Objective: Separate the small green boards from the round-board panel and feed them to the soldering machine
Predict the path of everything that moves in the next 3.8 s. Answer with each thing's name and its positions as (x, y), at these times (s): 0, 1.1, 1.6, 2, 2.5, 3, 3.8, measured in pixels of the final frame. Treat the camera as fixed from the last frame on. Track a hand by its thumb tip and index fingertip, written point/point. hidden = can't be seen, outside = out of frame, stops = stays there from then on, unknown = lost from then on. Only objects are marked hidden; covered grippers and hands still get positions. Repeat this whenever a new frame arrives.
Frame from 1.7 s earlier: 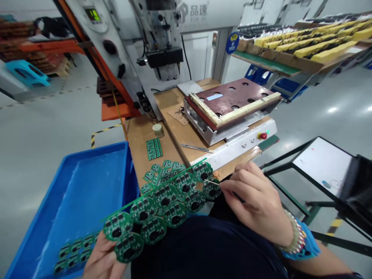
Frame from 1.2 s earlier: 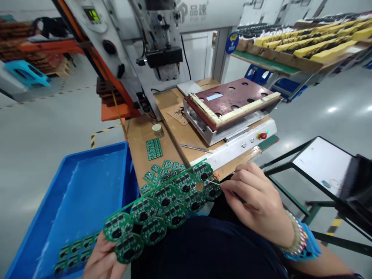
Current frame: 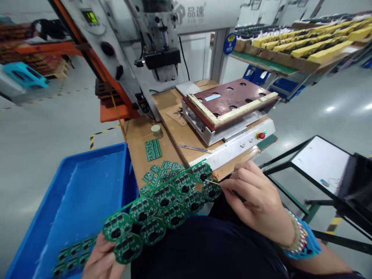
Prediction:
green panel of round circuit boards: (167, 207) (166, 207) (165, 205) (170, 203) (176, 208) stops
thin wooden pick: (213, 182) (217, 180) (217, 181) (213, 184) (201, 194) stops
left hand: (113, 245)/(108, 225) (106, 249)/(107, 226) (112, 243)/(105, 225) (120, 243)/(112, 227) (123, 250)/(115, 238) (122, 249)/(115, 236) (123, 250)/(114, 245)
right hand: (228, 188)/(221, 189) (229, 187)/(222, 187) (229, 187)/(224, 189) (228, 188)/(222, 189) (215, 196)/(207, 196) stops

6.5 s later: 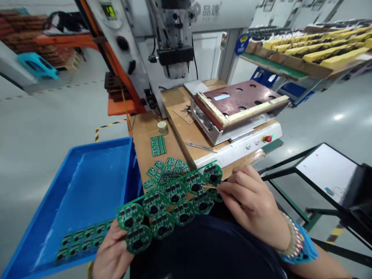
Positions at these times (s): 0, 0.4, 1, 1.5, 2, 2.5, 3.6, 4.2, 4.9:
right hand: (225, 192)/(218, 190) (226, 195)/(218, 194) (222, 195)/(215, 193) (224, 192)/(217, 190) (225, 196)/(218, 194) (220, 195)/(213, 196) (226, 194)/(218, 194) (223, 197)/(216, 197) (225, 198)/(219, 199)

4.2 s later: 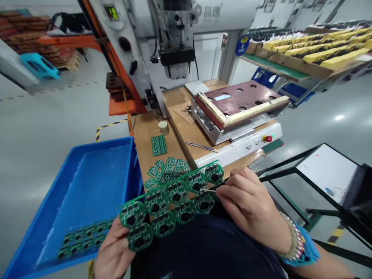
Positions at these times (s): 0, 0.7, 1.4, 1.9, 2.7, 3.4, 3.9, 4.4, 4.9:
green panel of round circuit boards: (180, 202) (181, 200) (189, 201) stops
thin wooden pick: (209, 191) (211, 191) (198, 197) (199, 195) (200, 194) (200, 195) (200, 195) (201, 195) (196, 198)
left hand: (127, 236)/(120, 232) (130, 238)/(127, 222) (138, 237)/(137, 208) (138, 237)/(137, 210) (138, 237)/(137, 211) (139, 238)/(138, 209) (139, 237)/(138, 211) (139, 236)/(139, 208) (141, 237)/(143, 208)
right hand: (223, 196)/(217, 195) (225, 196)/(219, 197) (211, 200)/(206, 201) (212, 199)/(207, 198) (213, 197)/(207, 198) (213, 198)/(208, 198) (213, 199)/(209, 199) (214, 199)/(210, 199) (209, 201)/(204, 201)

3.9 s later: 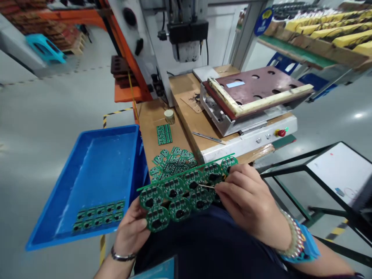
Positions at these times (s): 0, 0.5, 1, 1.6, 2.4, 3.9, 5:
green panel of round circuit boards: (195, 191) (195, 191) (196, 191) (195, 190) (195, 190) (205, 190) (207, 191)
thin wooden pick: (207, 186) (208, 186) (203, 188) (208, 185) (208, 187) (195, 197) (198, 193)
left hand: (144, 221)/(144, 196) (145, 220)/(145, 194) (147, 221)/(148, 194) (146, 219)/(145, 194) (145, 219)/(144, 194) (156, 218)/(159, 191) (158, 221)/(158, 194)
right hand: (220, 191)/(216, 190) (222, 190)/(217, 191) (216, 192)/(211, 192) (221, 189)/(216, 190) (222, 191)/(215, 192) (209, 198)/(202, 200) (211, 196)/(206, 197)

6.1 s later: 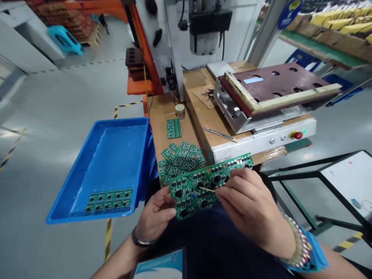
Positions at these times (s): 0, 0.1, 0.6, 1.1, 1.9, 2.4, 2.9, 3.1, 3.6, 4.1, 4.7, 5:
thin wooden pick: (208, 190) (208, 190) (210, 188) (210, 190) (213, 190) (213, 188) (214, 190) (213, 190) (197, 197) (196, 194) (195, 194) (198, 193)
right hand: (222, 194)/(216, 195) (223, 195)/(216, 196) (225, 192)/(217, 193) (225, 193)/(218, 194) (229, 195)/(222, 196) (227, 192)/(221, 192) (228, 194)/(222, 195) (227, 195)/(220, 195) (212, 198)/(205, 201) stops

